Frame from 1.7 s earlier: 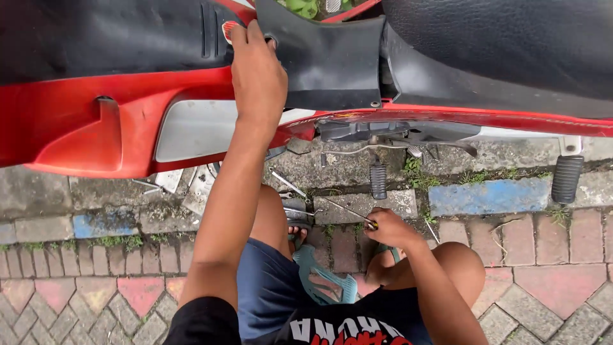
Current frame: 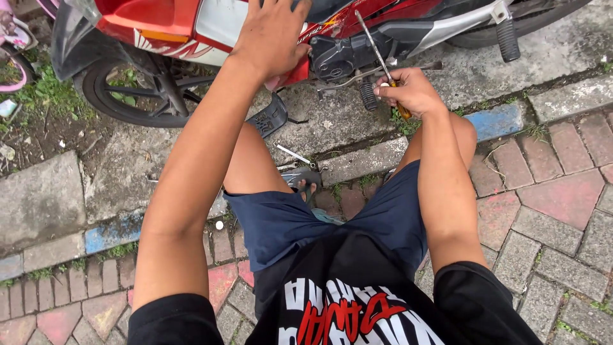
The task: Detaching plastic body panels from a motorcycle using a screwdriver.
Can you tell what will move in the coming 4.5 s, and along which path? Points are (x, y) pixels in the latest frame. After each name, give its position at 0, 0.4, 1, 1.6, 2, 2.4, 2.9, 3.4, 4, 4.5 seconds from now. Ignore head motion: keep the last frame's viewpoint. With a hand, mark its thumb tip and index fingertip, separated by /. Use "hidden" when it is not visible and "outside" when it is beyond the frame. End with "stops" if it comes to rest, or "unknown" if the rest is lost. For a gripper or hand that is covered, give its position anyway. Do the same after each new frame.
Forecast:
yellow-handled screwdriver: (385, 69) (409, 76) (420, 70) (396, 55) (378, 51) (379, 52) (371, 51) (358, 11) outside outside
right hand: (376, 93)/(377, 89) (392, 90)/(394, 87) (401, 90)/(405, 91) (377, 73)/(381, 74) (359, 63)/(364, 62) (359, 64)/(363, 64) (352, 67)/(357, 64) (349, 36)/(353, 35) (381, 20)/(385, 18) (383, 22)/(388, 19)

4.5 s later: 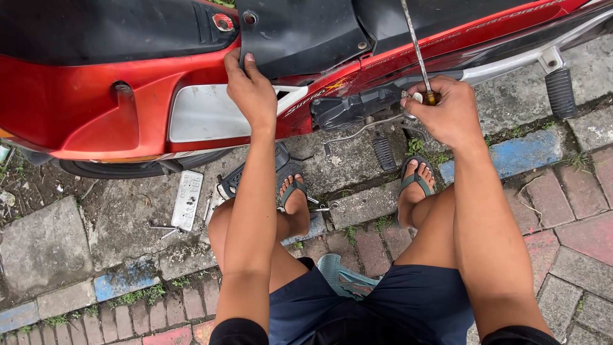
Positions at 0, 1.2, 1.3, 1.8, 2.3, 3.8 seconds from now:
black plastic cover panel: (300, 33) (308, 37) (305, 36) (305, 40) (316, 36) hidden
yellow-handled screwdriver: (424, 73) (423, 75) (423, 74) (425, 72) (432, 76) (413, 81)
left hand: (245, 57)/(244, 51) (255, 52)/(249, 42) (253, 54)/(248, 45) (269, 67)/(249, 41) (336, 70)/outside unknown

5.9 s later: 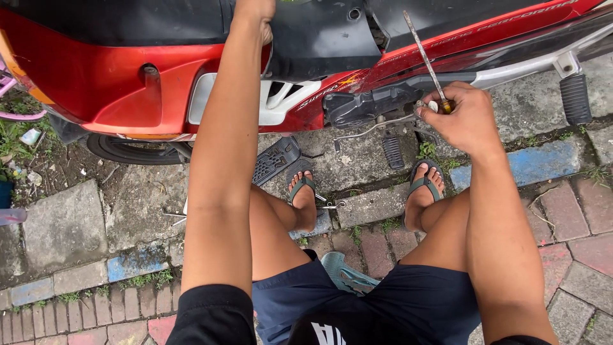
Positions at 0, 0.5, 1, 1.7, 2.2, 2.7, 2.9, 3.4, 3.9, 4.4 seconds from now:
black plastic cover panel: hidden hidden (325, 43) (299, 54) stops
yellow-handled screwdriver: (436, 81) (438, 80) (433, 83) (415, 95) (351, 186) (349, 171) (353, 177) (349, 169) stops
right hand: (420, 109)/(427, 104) (421, 112)/(426, 104) (418, 110)/(423, 105) (409, 120)/(412, 113) (369, 203)/(372, 201) (347, 179)/(350, 181) (350, 176)/(354, 179) (368, 178)/(375, 172) (338, 185)/(347, 181) (384, 64)/(382, 52)

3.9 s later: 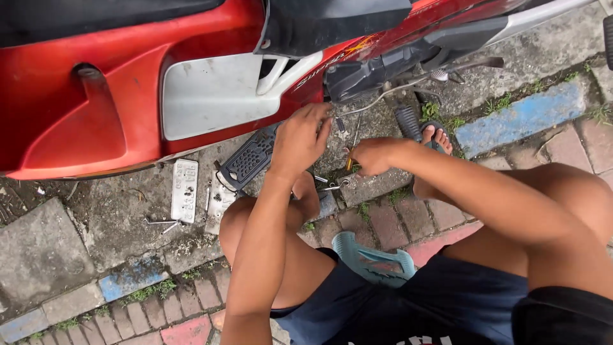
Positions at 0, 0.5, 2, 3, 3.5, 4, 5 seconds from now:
black plastic cover panel: (330, 22) (330, 22) (346, 15) outside outside outside (336, 3)
left hand: (329, 118)/(330, 107) (247, 84)/(240, 65) (275, 62)/(268, 45) outside (430, 51)/(426, 29) outside outside
right hand: (355, 174)/(362, 166) (418, 23)/(415, 6) outside (427, 46)/(425, 27) (511, 12)/(510, 12) (468, 31)/(468, 32) (455, 34)/(454, 34)

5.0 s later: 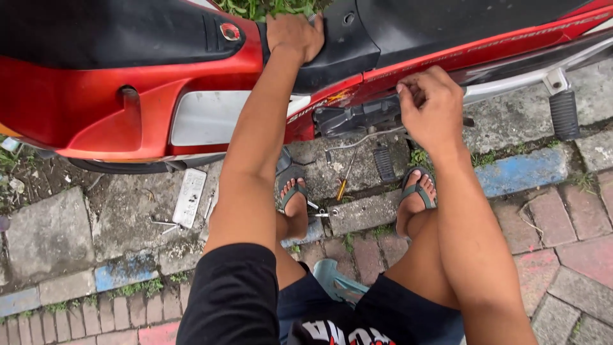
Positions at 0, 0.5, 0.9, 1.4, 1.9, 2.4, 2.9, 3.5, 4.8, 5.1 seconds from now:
black plastic cover panel: (328, 53) (332, 50) (314, 46) (315, 53) (319, 57) (319, 58) (317, 59) (316, 61) (314, 61) (307, 59)
left hand: (317, 18)/(300, 33) (334, 33)/(318, 15) (281, 106)/(265, 86) (268, 104)/(262, 83) (272, 112)/(266, 82) (273, 111)/(264, 84) (282, 105)/(272, 81) (293, 115)/(280, 91) (296, 114)/(286, 90) (297, 116)/(288, 91)
right hand: (403, 86)/(402, 86) (377, 90)/(383, 64) (370, 58)/(373, 34) (378, 45)/(380, 44) (380, 40)/(381, 41) (379, 41)/(378, 42) (375, 45)/(377, 41) (366, 47)/(383, 59) (363, 57)/(383, 41) (351, 62)/(361, 44)

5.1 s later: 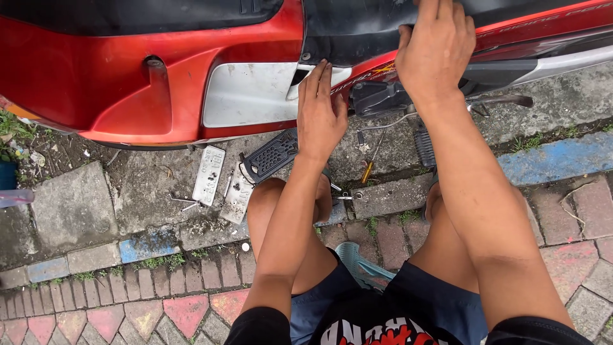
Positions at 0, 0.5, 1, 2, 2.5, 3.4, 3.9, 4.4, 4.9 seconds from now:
black plastic cover panel: (358, 27) (358, 27) (358, 27) (381, 30) (380, 21) (362, 19) (364, 13) (370, 20) (370, 17)
left hand: (338, 94)/(329, 65) (323, 89)/(327, 63) (346, 86)/(356, 55) unknown
right hand: (406, 30)/(424, 6) (421, 31)/outside (443, 21)/(442, 1) (431, 50)/(436, 32) (409, 85)/(433, 31) (401, 81)/(433, 28) (302, 56)/outside (331, 46)/outside (437, 42)/(427, 16)

